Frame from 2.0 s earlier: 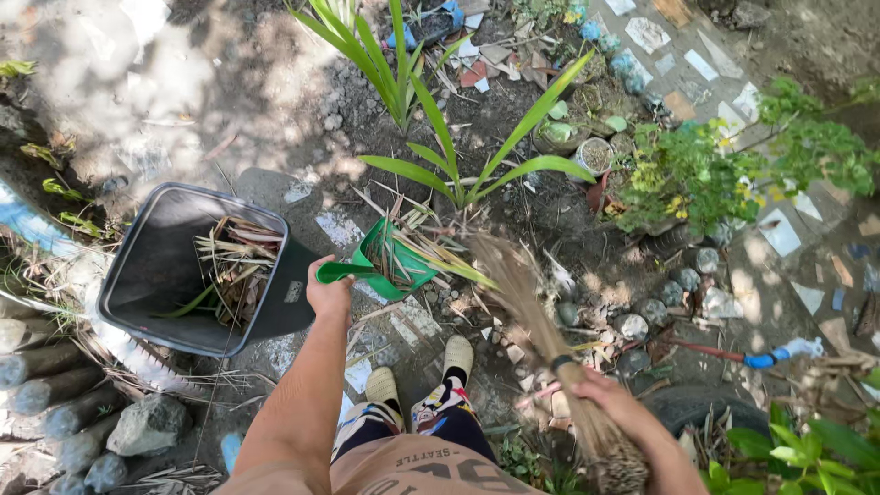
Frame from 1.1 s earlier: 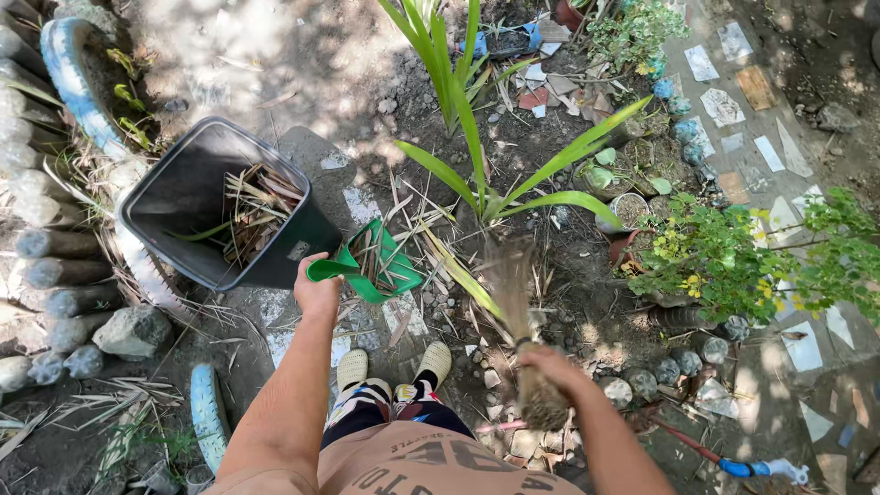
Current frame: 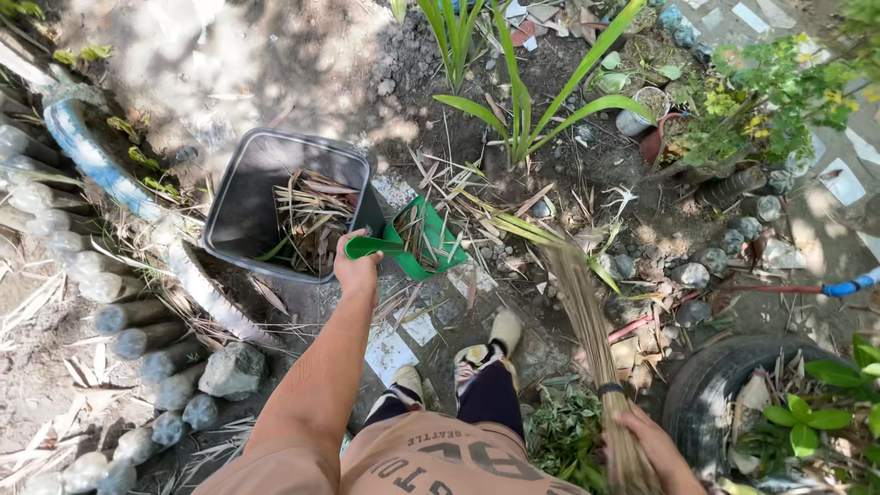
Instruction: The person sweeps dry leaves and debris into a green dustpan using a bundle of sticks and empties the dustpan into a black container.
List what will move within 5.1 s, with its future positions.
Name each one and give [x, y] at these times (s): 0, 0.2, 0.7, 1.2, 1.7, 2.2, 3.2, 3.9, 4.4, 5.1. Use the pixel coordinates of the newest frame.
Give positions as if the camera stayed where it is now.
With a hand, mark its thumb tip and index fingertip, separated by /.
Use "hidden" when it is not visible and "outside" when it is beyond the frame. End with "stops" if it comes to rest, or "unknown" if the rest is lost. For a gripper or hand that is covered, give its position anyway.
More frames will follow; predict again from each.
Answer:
green long-handled dustpan: [415, 242] [411, 254] [410, 284] [420, 271] [437, 253] [444, 255] [439, 264] [425, 275] [422, 285] [393, 316]
stick bundle broom: [602, 368] [541, 353] [556, 372] [539, 352] [598, 342] [560, 283] [592, 271] [580, 253] [528, 286] [519, 341]
left hand: [382, 255]/[365, 232] [382, 268]/[365, 246] [386, 289]/[369, 267] [398, 283]/[383, 260] [413, 269]/[396, 249] [416, 271]/[399, 249] [425, 283]/[401, 275] [414, 295]/[390, 291] [414, 299]/[390, 293] [384, 323]/[363, 311]
right hand: [614, 408]/[610, 399] [529, 375]/[533, 370] [544, 394]/[554, 385] [557, 405]/[566, 380] [635, 378]/[635, 357] [557, 313]/[558, 313] [628, 294]/[617, 277] [620, 263]/[605, 251] [564, 298]/[557, 282] [552, 366]/[547, 340]

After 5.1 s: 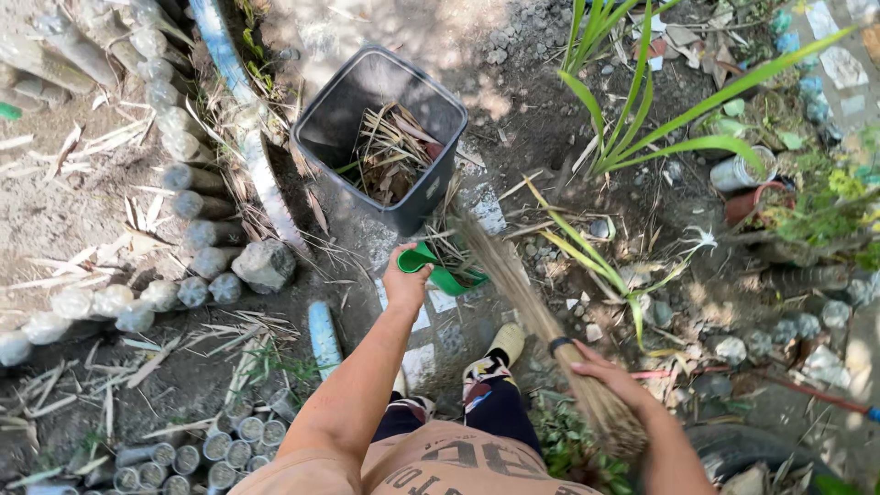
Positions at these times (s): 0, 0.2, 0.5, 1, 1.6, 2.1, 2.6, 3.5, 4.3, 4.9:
green long-handled dustpan: [443, 264] [407, 278] [380, 293] [389, 295] [389, 297] [383, 302] [398, 293] [407, 283] [393, 305] [280, 336]
stick bundle broom: [550, 334] [581, 354] [505, 374] [559, 355] [513, 402] [484, 401] [518, 361] [518, 256] [484, 353] [405, 401]
left hand: [432, 267]/[417, 248] [385, 277]/[372, 257] [368, 302]/[355, 280] [377, 290]/[364, 270] [371, 288]/[359, 271] [371, 294]/[357, 277] [374, 294]/[354, 283] [388, 287]/[366, 279] [381, 299]/[363, 289] [262, 342]/[241, 329]
right hand: [577, 367]/[576, 344] [599, 390]/[597, 367] [506, 391]/[512, 384] [551, 379]/[573, 355] [529, 452]/[547, 411] [499, 452]/[520, 415] [521, 391]/[538, 370] [527, 289]/[538, 263] [488, 393]/[496, 376] [437, 460]/[447, 405]

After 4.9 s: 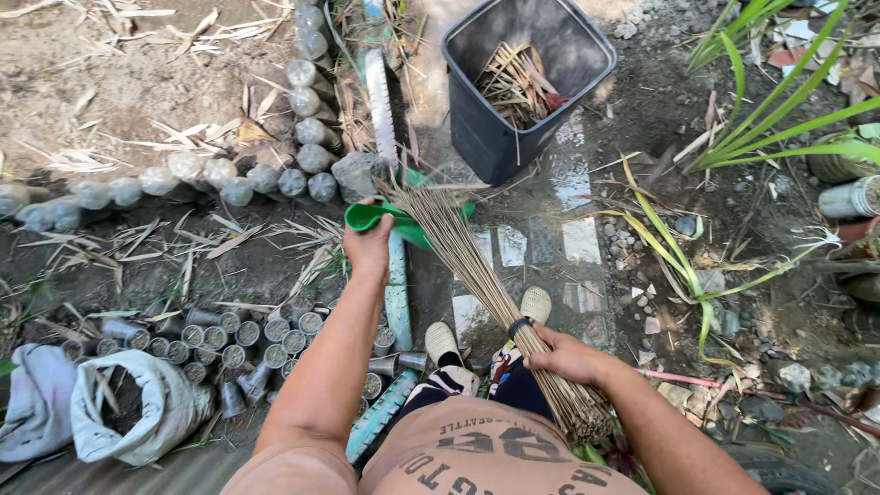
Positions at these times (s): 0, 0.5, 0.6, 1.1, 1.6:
green long-handled dustpan: [406, 217] [346, 78] [373, 40] outside outside
stick bundle broom: [503, 309] [507, 219] [553, 217] [640, 201] [662, 237]
left hand: [390, 217]/[373, 201] [341, 137]/[308, 101] [376, 123]/[345, 78] [504, 94]/[507, 17] [631, 187]/[683, 144]
right hand: [531, 364]/[538, 325] [553, 312]/[563, 255] [593, 319]/[603, 259] [702, 344]/[704, 290] [726, 347]/[736, 313]

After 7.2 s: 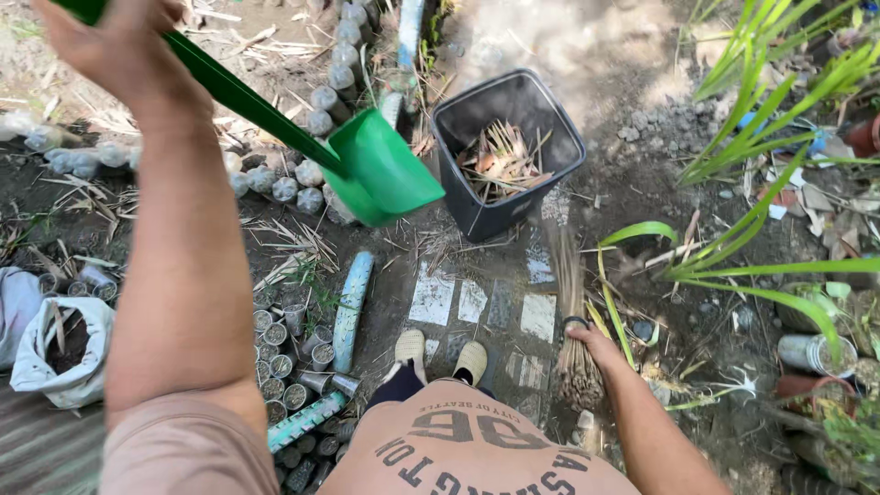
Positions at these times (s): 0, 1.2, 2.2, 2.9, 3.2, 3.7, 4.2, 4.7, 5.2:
green long-handled dustpan: hidden [414, 149] [437, 132] [424, 209] [408, 242] [409, 289] [410, 297] [402, 299] [428, 237]
stick bundle broom: [573, 316] [499, 203] [613, 223] [603, 278] [627, 262] [576, 292] [556, 304] [506, 309] [551, 237]
right hand: [572, 327]/[569, 325] [508, 183]/[492, 183] [619, 224]/[609, 243] [613, 291]/[607, 290] [625, 279]/[623, 295] [600, 306]/[592, 306] [580, 321]/[572, 318] [518, 313]/[519, 302] [576, 247]/[571, 235]

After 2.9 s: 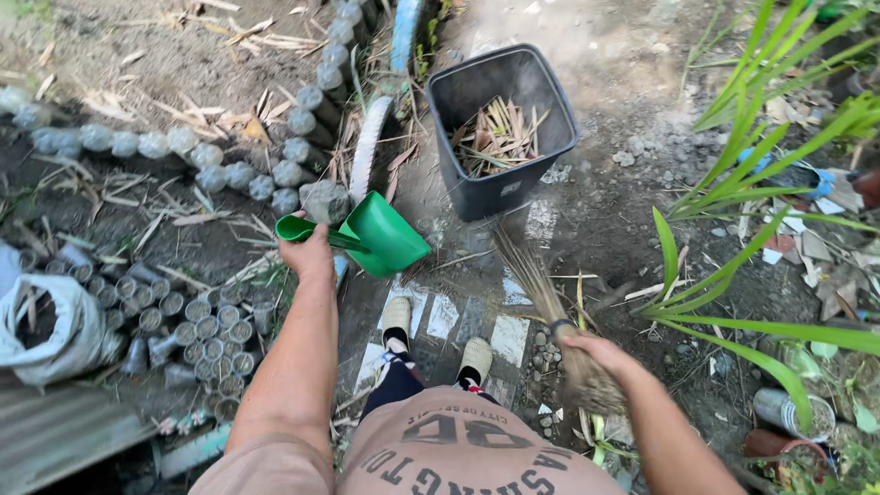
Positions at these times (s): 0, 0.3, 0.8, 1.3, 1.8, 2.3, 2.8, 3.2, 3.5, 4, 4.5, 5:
green long-handled dustpan: [374, 237] [355, 270] [358, 314] [361, 321] [353, 322] [383, 263] [391, 216] [387, 190] [378, 183] [392, 180] [406, 206] [405, 223]
stick bundle broom: [558, 323] [582, 311] [521, 340] [497, 352] [451, 347] [501, 280] [499, 238] [488, 216] [480, 212] [566, 252] [541, 260] [529, 258]
left hand: [325, 225]/[304, 213] [320, 270]/[299, 260] [342, 314]/[322, 304] [331, 328]/[309, 326] [336, 324]/[314, 325] [354, 272]/[335, 271] [365, 217]/[349, 215] [360, 179]/[342, 180] [353, 176]/[331, 178] [360, 183]/[343, 180] [382, 214]/[365, 207] [384, 222]/[366, 218]
right hand: [565, 340]/[562, 335] [578, 330]/[575, 346] [541, 360]/[537, 355] [514, 376]/[514, 367] [458, 355]/[467, 340] [521, 296]/[525, 278] [516, 258]/[523, 228] [506, 238]/[512, 213] [498, 236]/[502, 207] [603, 279]/[597, 250] [543, 280]/[545, 272] [541, 277]/[544, 275]

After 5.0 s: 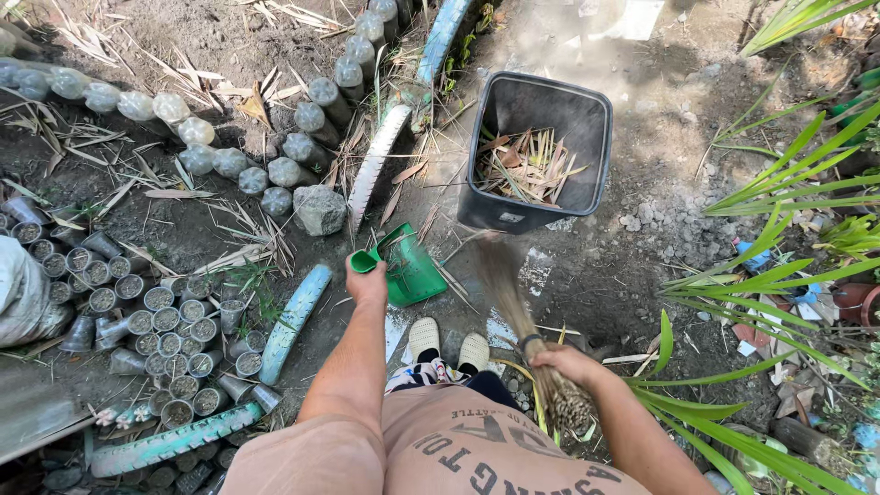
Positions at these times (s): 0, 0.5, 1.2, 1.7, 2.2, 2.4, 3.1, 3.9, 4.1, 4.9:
green long-handled dustpan: [403, 267] [404, 245] [417, 221] [416, 228] [354, 273] [349, 285] [360, 308] [348, 383] [342, 393] [347, 344]
stick bundle broom: [527, 334] [525, 300] [534, 245] [516, 250] [496, 279] [501, 267] [568, 325] [503, 334] [482, 392] [503, 319]
left hand: [381, 263]/[362, 255] [379, 244]/[362, 238] [384, 224]/[368, 223] [379, 240]/[360, 235] [331, 294]/[311, 290] [334, 301]/[312, 294] [330, 339]/[309, 338] [333, 399]/[313, 404] [329, 393]/[310, 397] [344, 359]/[322, 363]
right hand: [537, 362]/[538, 352] [551, 340]/[546, 313] [560, 277]/[560, 249] [537, 275]/[540, 252] [519, 294]/[522, 279] [530, 282]/[527, 270] [605, 344]/[596, 331] [521, 351]/[524, 351] [515, 402]/[511, 397] [540, 326]/[527, 308]

